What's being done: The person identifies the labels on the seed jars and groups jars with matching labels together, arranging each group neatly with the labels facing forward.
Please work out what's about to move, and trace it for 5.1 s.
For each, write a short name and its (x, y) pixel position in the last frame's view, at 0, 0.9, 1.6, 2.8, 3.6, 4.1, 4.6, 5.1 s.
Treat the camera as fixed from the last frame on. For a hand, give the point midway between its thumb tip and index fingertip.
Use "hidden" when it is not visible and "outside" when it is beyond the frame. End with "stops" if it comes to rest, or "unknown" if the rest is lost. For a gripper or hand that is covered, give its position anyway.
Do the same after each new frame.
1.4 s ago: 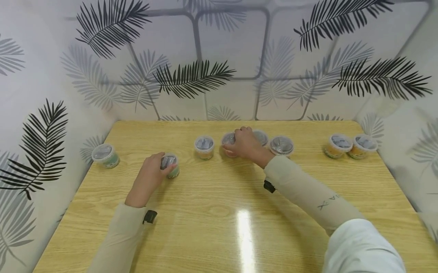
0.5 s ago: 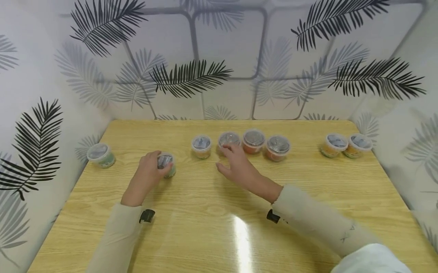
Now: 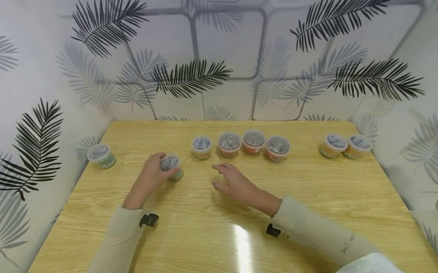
seed jar with green label: (172, 168) (204, 172) (211, 174) (217, 176) (217, 177) stops
left hand: (178, 158) (203, 165) (208, 168) (211, 169) (212, 169) (215, 169) stops
right hand: (214, 171) (219, 169) (224, 172) (229, 169) (230, 171) (230, 171) (231, 173) (231, 175)

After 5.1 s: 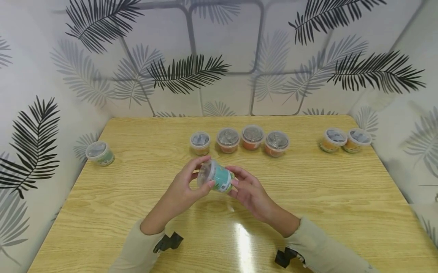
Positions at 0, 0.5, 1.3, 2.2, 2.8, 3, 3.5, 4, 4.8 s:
seed jar with green label: (216, 177) (209, 174) (156, 161) (123, 154) (122, 150) (122, 150) (122, 153) (123, 154) (120, 153)
seed jar with yellow-orange label: (201, 143) (201, 143) (201, 143) (199, 143) (199, 144) (199, 144) (199, 146) (197, 151) (213, 155)
left hand: (214, 167) (212, 166) (167, 155) (136, 149) (134, 146) (134, 146) (134, 149) (135, 149) (188, 151)
right hand: (230, 172) (229, 168) (223, 129) (203, 138) (199, 138) (198, 139) (198, 141) (197, 147) (211, 150)

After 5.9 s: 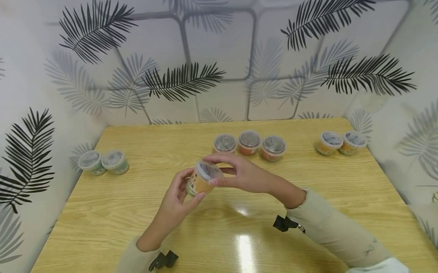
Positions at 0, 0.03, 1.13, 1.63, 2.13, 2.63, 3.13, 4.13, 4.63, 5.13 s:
seed jar with yellow-orange label: (203, 179) (203, 179) (207, 181) (209, 182) (215, 180) (238, 164) (295, 132) (309, 142) stops
left hand: (202, 179) (202, 179) (207, 181) (210, 183) (217, 181) (219, 166) (226, 144) (250, 141) stops
right hand: (210, 167) (210, 167) (212, 167) (213, 168) (218, 167) (237, 153) (287, 126) (298, 135) stops

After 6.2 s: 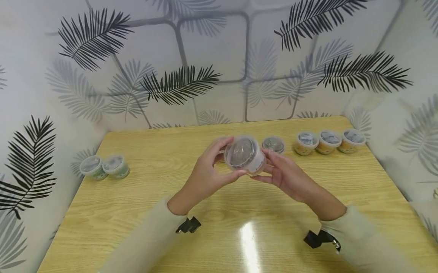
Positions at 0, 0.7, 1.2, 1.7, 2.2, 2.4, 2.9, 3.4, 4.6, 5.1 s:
seed jar with red label: (245, 155) (242, 170) (239, 174) (244, 180) (244, 180) (242, 180) (243, 183) (243, 177) (242, 172) (250, 154)
left hand: (239, 153) (236, 168) (237, 167) (239, 172) (239, 173) (238, 170) (239, 175) (237, 168) (240, 165) (252, 151)
right hand: (259, 150) (253, 163) (250, 168) (252, 169) (252, 172) (252, 172) (251, 174) (252, 172) (250, 170) (256, 155)

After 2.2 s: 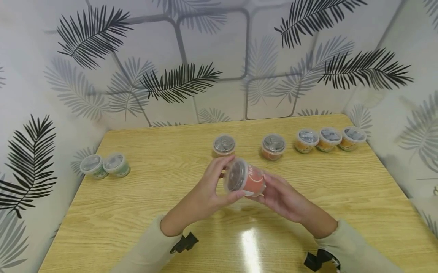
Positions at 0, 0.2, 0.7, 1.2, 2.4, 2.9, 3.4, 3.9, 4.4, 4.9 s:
seed jar with red label: (245, 178) (243, 178) (244, 181) (244, 175) (243, 170) (251, 152) (249, 142) (251, 140) (249, 145) (250, 148)
left hand: (240, 171) (239, 168) (240, 173) (238, 166) (241, 163) (253, 149) (252, 139) (253, 136) (251, 140) (251, 144)
right hand: (253, 170) (253, 170) (252, 172) (253, 170) (251, 168) (257, 153) (253, 145) (254, 141) (258, 143) (264, 144)

